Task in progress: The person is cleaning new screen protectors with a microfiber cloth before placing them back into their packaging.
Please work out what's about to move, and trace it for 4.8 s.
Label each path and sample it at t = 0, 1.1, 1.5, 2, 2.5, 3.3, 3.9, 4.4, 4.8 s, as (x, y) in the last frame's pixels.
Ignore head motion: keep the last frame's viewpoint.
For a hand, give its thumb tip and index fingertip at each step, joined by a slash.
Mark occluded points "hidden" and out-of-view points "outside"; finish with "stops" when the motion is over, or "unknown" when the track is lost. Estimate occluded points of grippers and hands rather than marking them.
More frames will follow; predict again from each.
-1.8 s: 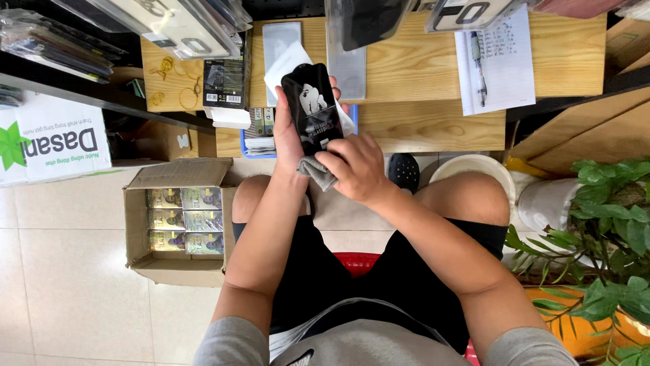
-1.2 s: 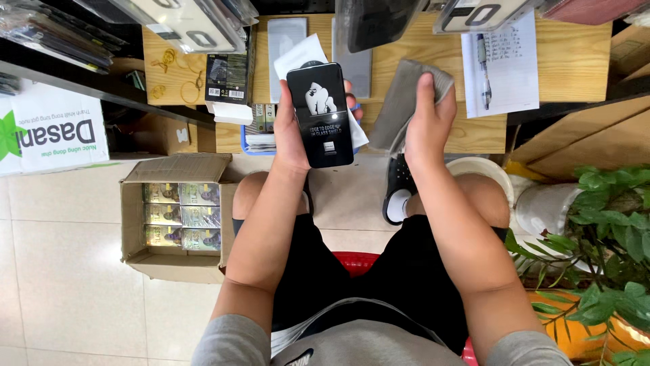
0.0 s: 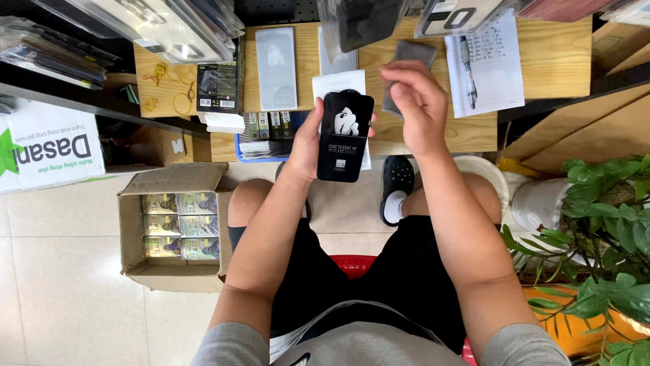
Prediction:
black glass screen protector: (343, 136) (416, 95) (439, 86) (436, 94) (436, 94) (425, 96) (443, 93) (431, 99) (428, 101)
white protective sleeve: (338, 85) (346, 129) (359, 143) (359, 141) (361, 142) (372, 162) (369, 144) stops
left hand: (319, 99)/(367, 102) (345, 112)/(344, 127) (364, 137)/(347, 147) (364, 138)/(353, 145) (366, 141)/(358, 146) (379, 151)/(381, 159) (375, 147)/(338, 146) stops
right hand: (396, 84)/(383, 74) (482, 64)/(430, 33) (509, 57)/(453, 29) (501, 66)/(434, 44) (500, 64)/(435, 46) (487, 59)/(431, 36) (511, 60)/(448, 35) (492, 66)/(427, 50) (485, 67)/(421, 54)

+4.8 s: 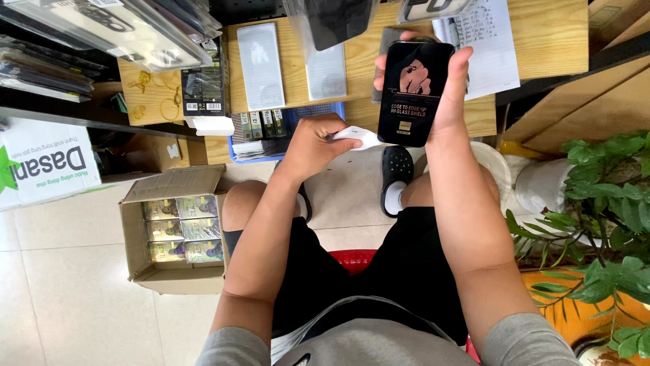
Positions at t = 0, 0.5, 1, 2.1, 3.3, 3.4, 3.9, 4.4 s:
black glass screen protector: (414, 91) (403, 88) (381, 90) hidden hidden hidden hidden hidden
white protective sleeve: (357, 137) (360, 164) (359, 156) (331, 147) (309, 75) (314, 74) (330, 90) (328, 86)
left hand: (362, 142)/(329, 143) (372, 152)/(368, 158) (348, 118)/(367, 129) (313, 96)/(330, 117) (292, 88)/(270, 82) (300, 88)/(275, 81) (322, 101)/(289, 92) (308, 96)/(291, 94)
right hand: (470, 52)/(404, 42) (459, 44)/(401, 29) (428, 45)/(380, 31) (347, 106)/(329, 97) (326, 95)/(341, 88) (329, 90)/(347, 79) (330, 96)/(367, 79) (337, 89)/(365, 82)

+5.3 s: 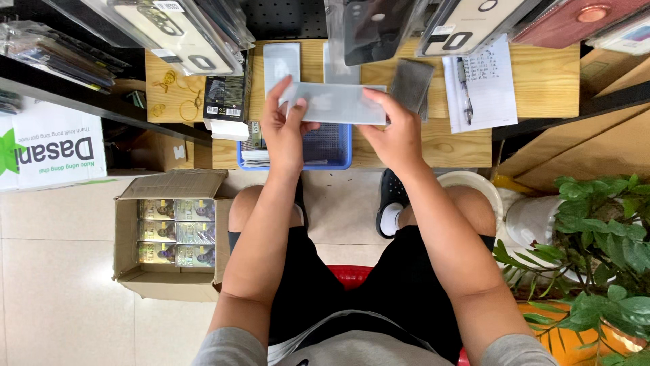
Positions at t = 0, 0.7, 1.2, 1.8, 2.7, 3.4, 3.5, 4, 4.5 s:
white protective sleeve: (337, 104) (347, 109) (343, 105) (337, 105) (340, 82) stops
left hand: (300, 102)/(289, 80) (342, 116)/(308, 105) (314, 107)/(310, 99) (304, 108)/(302, 97) (312, 108)/(305, 93) (344, 115)/(331, 83) (354, 133)/(349, 87) (292, 95)/(291, 102) (294, 110)/(262, 85)
right hand: (355, 119)/(366, 89) (347, 114)/(382, 112) (364, 102)/(373, 104) (361, 109)/(360, 111) (346, 117)/(338, 103) (334, 123)/(335, 89) (338, 136)/(332, 95) (377, 92)/(373, 100) (364, 104)/(362, 117)

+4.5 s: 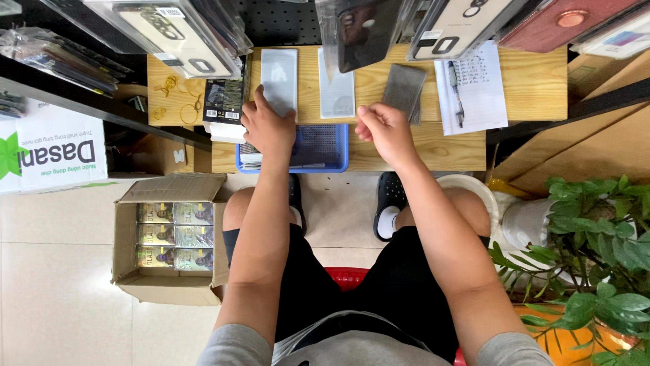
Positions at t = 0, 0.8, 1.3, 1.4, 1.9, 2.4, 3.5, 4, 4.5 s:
white protective sleeve: (279, 82) (317, 103) (299, 126) (300, 127) (313, 127) (306, 124) (354, 160) (366, 180) (364, 184)
black glass screen protector: hidden hidden hidden hidden hidden (297, 80) (365, 114) (399, 121) (412, 114)
left hand: (292, 115)/(261, 91) (315, 127)/(315, 121) (266, 101)/(312, 93) (264, 109)/(322, 105) (272, 109)/(345, 119) (267, 109)/(340, 118) (329, 122)/(383, 159) (346, 135)/(397, 181) (356, 143)/(400, 166)
right hand: (360, 108)/(357, 121) (334, 131)/(332, 130) (318, 155)/(317, 160) (319, 156)/(319, 162) (323, 158)/(324, 160) (319, 162)/(321, 162) (398, 129)/(371, 98) (442, 107)/(406, 71) (470, 83)/(433, 58)

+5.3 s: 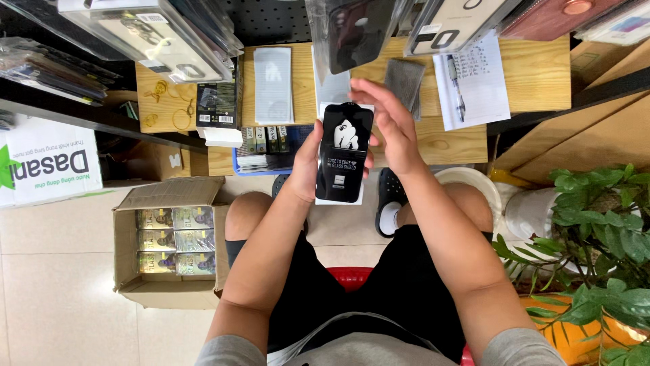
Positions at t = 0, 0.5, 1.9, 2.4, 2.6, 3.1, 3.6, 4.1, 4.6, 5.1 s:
white protective sleeve: (338, 201) (333, 194) (300, 184) (304, 103) (294, 98) (316, 188) (322, 193) (320, 190) (319, 188) (343, 173)
black glass screen protector: (343, 153) (337, 144) (304, 134) (327, 141) (319, 136) (325, 142) (339, 146) (333, 146) (325, 140) (321, 140)
left hand: (316, 113)/(371, 141) (312, 115)/(350, 102) (267, 97)/(329, 95) (301, 113)/(347, 111) (287, 96)/(336, 99) (297, 100)/(342, 102) (317, 116)/(352, 116) (322, 115)/(352, 111) (294, 112)/(335, 100) (298, 107)/(337, 109)
right hand: (381, 112)/(360, 83) (356, 142)/(342, 98) (312, 192)/(292, 159) (348, 140)/(345, 93) (332, 163)/(320, 117) (321, 172)/(299, 133) (345, 146)/(332, 99) (332, 155)/(323, 108) (348, 139)/(346, 89) (349, 152)/(342, 97)

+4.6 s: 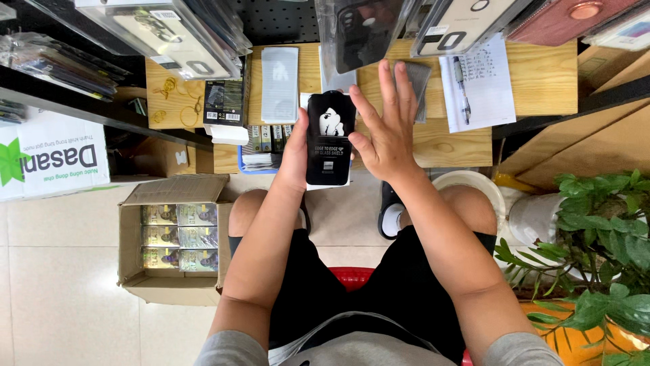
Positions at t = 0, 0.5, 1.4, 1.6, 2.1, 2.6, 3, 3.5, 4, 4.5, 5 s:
white protective sleeve: (323, 186) (347, 171) (317, 141) (319, 138) (311, 147) (307, 139) (304, 140) (296, 132) (312, 140) (323, 150) (330, 126)
black glass screen protector: (330, 138) (327, 139) (290, 112) (288, 112) (290, 110) (289, 106) (293, 107) (301, 110) (321, 120) (340, 142) (341, 147)
left hand: (301, 110)/(341, 100) (305, 105)/(343, 108) (263, 91)/(298, 79) (259, 92)/(290, 77) (252, 93)/(271, 73) (249, 92)/(266, 70) (251, 93)/(267, 74) (265, 88)/(267, 69) (308, 103)/(307, 75) (325, 126)/(341, 91) (352, 148)/(329, 80)
right hand: (354, 137)/(353, 89) (354, 150)/(348, 96) (333, 190)/(312, 144) (336, 196)/(310, 152) (340, 164)/(326, 124) (333, 158)/(326, 115) (323, 170)/(316, 127) (320, 184)/(307, 143) (328, 174)/(311, 139) (342, 161)/(325, 122) (356, 148)/(342, 105)

